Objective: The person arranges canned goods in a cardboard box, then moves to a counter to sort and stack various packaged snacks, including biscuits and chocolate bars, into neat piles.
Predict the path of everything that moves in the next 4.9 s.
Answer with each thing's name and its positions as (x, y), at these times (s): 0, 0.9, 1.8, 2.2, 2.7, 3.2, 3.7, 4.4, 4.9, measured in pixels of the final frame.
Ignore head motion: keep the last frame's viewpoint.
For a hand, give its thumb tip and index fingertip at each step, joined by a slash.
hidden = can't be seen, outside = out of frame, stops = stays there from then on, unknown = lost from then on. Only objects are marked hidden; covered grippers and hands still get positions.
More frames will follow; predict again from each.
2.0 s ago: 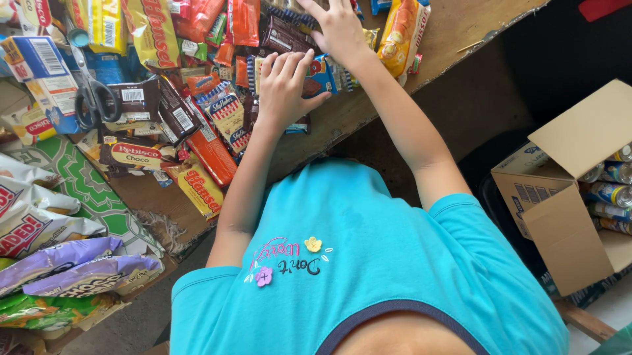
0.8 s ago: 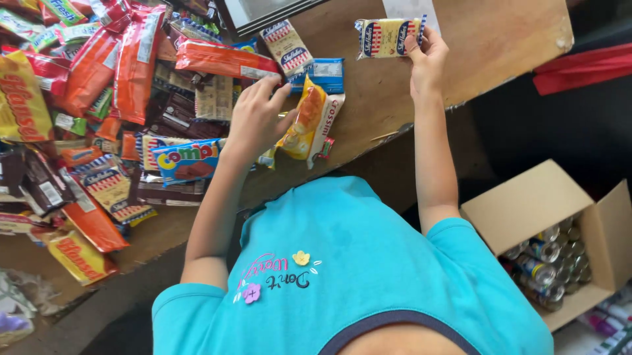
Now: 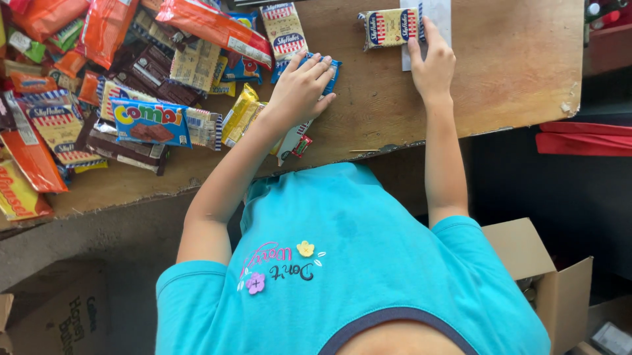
SkyFlakes cracker pack: (392, 27) (455, 15) (455, 15) (422, 25) hidden hidden hidden hidden hidden
SkyFlakes cracker pack: (284, 30) (283, 13) (369, 35) (431, 11) (387, 35) (371, 41) (367, 23) (383, 31) hidden
SkyFlakes cracker pack: (195, 64) (195, 64) (195, 64) (195, 64) (195, 64) (195, 64) (208, 59) (303, 116) (374, 13)
left hand: (332, 95)/(331, 65) (321, 115)/(318, 98) (324, 112)/(323, 106) (318, 113)/(320, 107) (337, 115)/(337, 108) (307, 107)/(304, 102) (224, 76)/(184, 50) (296, 96)/(322, 79) (260, 83)/(266, 63)
right hand: (413, 36)/(430, 15) (282, 65)/(277, 10) (371, 69)/(378, 19) (440, 37)/(444, 3) (397, 59)/(384, 9) (383, 59)/(369, 19) (381, 43)/outside (331, 88)/(301, 76) (385, 34)/outside

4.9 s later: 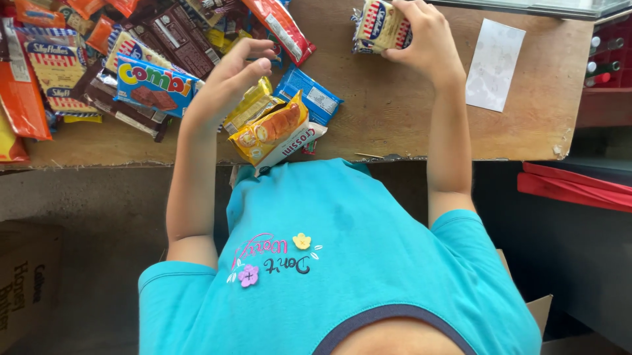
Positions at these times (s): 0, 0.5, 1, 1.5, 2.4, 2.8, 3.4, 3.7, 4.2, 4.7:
SkyFlakes cracker pack: (385, 27) (376, 24) (374, 22) (392, 42) (392, 42) hidden hidden hidden hidden hidden
SkyFlakes cracker pack: hidden hidden hidden hidden (349, 44) (403, 20) (400, 1) outside outside outside
left hand: (265, 64)/(273, 48) (195, 27)/(178, 5) (213, 21)/(194, 5) (207, 16)/outside (340, 103)/(315, 73) (338, 86)/(329, 65) (298, 28)/(287, 11) outside outside outside
right hand: (387, 52)/(394, 6) (382, 53)/outside (373, 52)/outside (307, 76)/(301, 31) (353, 72)/(330, 39) (388, 58)/outside (395, 32)/outside (399, 17)/outside (399, 11)/outside (390, 14)/outside

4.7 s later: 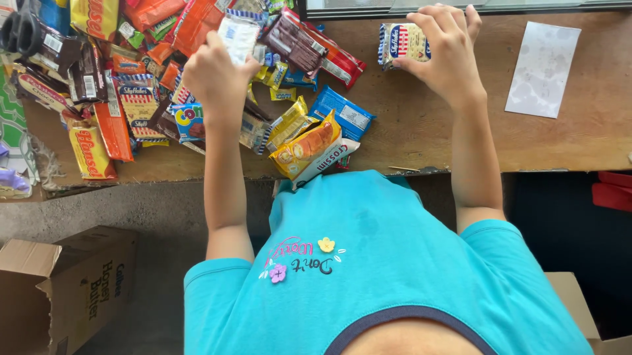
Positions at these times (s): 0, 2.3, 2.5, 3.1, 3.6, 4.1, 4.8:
SkyFlakes cracker pack: (240, 35) (382, 124) (382, 124) (382, 124) hidden hidden hidden
SkyFlakes cracker pack: hidden hidden hidden (279, 157) (378, 108) (411, 85) (404, 75)
right hand: (398, 64)/(414, 23) (334, 148)/(325, 118) (331, 150)/(321, 121) (319, 160)/(311, 108) (398, 115)/(401, 73) (427, 98)/(433, 56) (336, 146)/(321, 112)

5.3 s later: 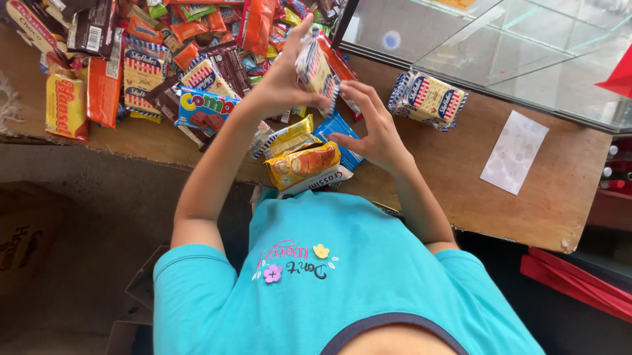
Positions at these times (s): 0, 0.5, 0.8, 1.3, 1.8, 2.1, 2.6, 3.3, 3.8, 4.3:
SkyFlakes cracker pack: (317, 71) (357, 111) (427, 98) (420, 96) (415, 87) stops
blue Combi wafer pack: (341, 139) (341, 139) (341, 139) (341, 139) (341, 139) (324, 128) (353, 119) (401, 98) (396, 97) (396, 97)
blue Combi wafer pack: hidden hidden hidden hidden (300, 94) (300, 94) (300, 94) (300, 94) (334, 65) (321, 64)
yellow and white Crossini pack: (307, 169) (307, 169) (307, 169) (307, 169) (292, 161) (283, 136) (251, 82) (252, 100) stops
small yellow snack pack: (289, 138) (289, 138) (289, 138) (289, 138) (269, 137) (259, 113) (222, 62) (226, 71) stops
left hand: (331, 105)/(309, 16) (357, 138)/(347, 61) (335, 131)/(343, 74) (335, 174)/(351, 139) (317, 177)/(329, 128) (299, 146)/(293, 100) (268, 96)/(259, 63) (291, 79)/(298, 69) (321, 93)/(322, 56) (319, 103)/(322, 98)
right hand: (330, 138)/(340, 89) (355, 138)/(370, 95) (424, 122)/(437, 85) (424, 119)/(434, 86) (369, 122)/(375, 103) (324, 146)/(339, 110) (354, 130)/(360, 114) (388, 119)/(390, 122) (385, 121)/(390, 118) (354, 117)/(358, 112)

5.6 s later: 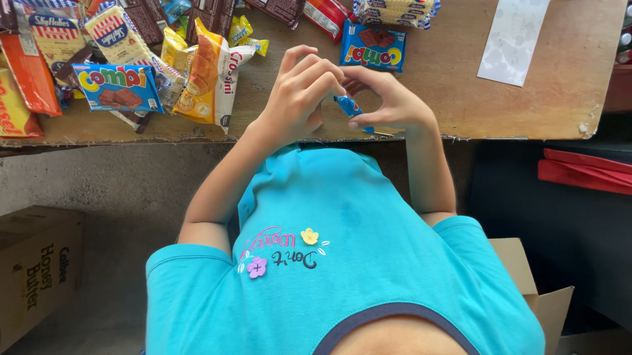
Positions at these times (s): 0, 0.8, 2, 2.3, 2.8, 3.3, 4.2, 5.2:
SkyFlakes cracker pack: (117, 37) (117, 37) (117, 37) (117, 37) (117, 37) (117, 46) (118, 61) (254, 70)
blue Combi wafer pack: (117, 88) (117, 88) (117, 88) (117, 88) (117, 88) (98, 97) hidden (182, 8)
blue Combi wafer pack: (352, 110) (367, 61) (364, 71) stops
long orange-red snack pack: (327, 16) (327, 16) (277, 32) (258, 27) (239, 23) stops
dark brown biscuit pack: (278, 9) (278, 9) (260, 13) (242, 9) (226, 1) stops
dark brown biscuit pack: (212, 15) (212, 15) (210, 17) (203, 1) outside (167, 4) (167, 4) hidden
left hand: (324, 96)/(336, 90) (309, 119)/(314, 103) (207, 21)/outside (231, 22)/outside outside (162, 17)/(140, 24) (126, 36)/(75, 5) (276, 96)/(239, 11)
right hand: (353, 126)/(334, 75) (372, 83)/(369, 39) (274, 68)/(273, 24) (257, 64)/(248, 29) (260, 67)/(253, 31) (256, 63)/(246, 32) (239, 58)/(224, 28) (285, 89)/(244, 24)

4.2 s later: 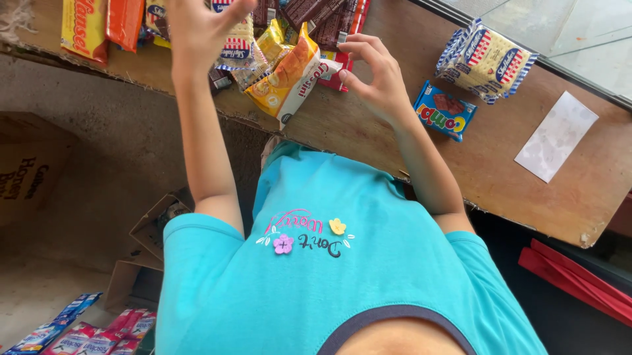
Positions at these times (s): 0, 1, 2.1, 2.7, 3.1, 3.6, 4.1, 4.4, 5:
SkyFlakes cracker pack: (233, 37) (376, 92) (505, 70) (526, 80) (526, 80) hidden hidden hidden hidden
SkyFlakes cracker pack: (253, 69) (253, 69) (243, 63) (260, 29) (370, 118) (484, 77) (507, 46) stops
dark brown biscuit pack: (219, 81) (219, 81) (219, 81) (219, 81) (219, 81) (219, 81) (219, 81) (162, 34) (177, 47)
left hand: (251, 21)/outside (358, 119)/(373, 43) (252, 76)/(222, 14) (278, 73)/outside (361, 135)/(385, 74) (370, 133)/(377, 86) (276, 76)/(273, 51) (194, 36)/(143, 1) (232, 95)/(185, 31)
right hand: (342, 77)/(342, 49) (372, 117)/(380, 55) (471, 97)/(512, 56) (340, 103)/(343, 65) (369, 121)/(392, 83) (485, 104)/(509, 70) (433, 77)/(482, 38) (307, 65)/(316, 31) (173, 4)/outside

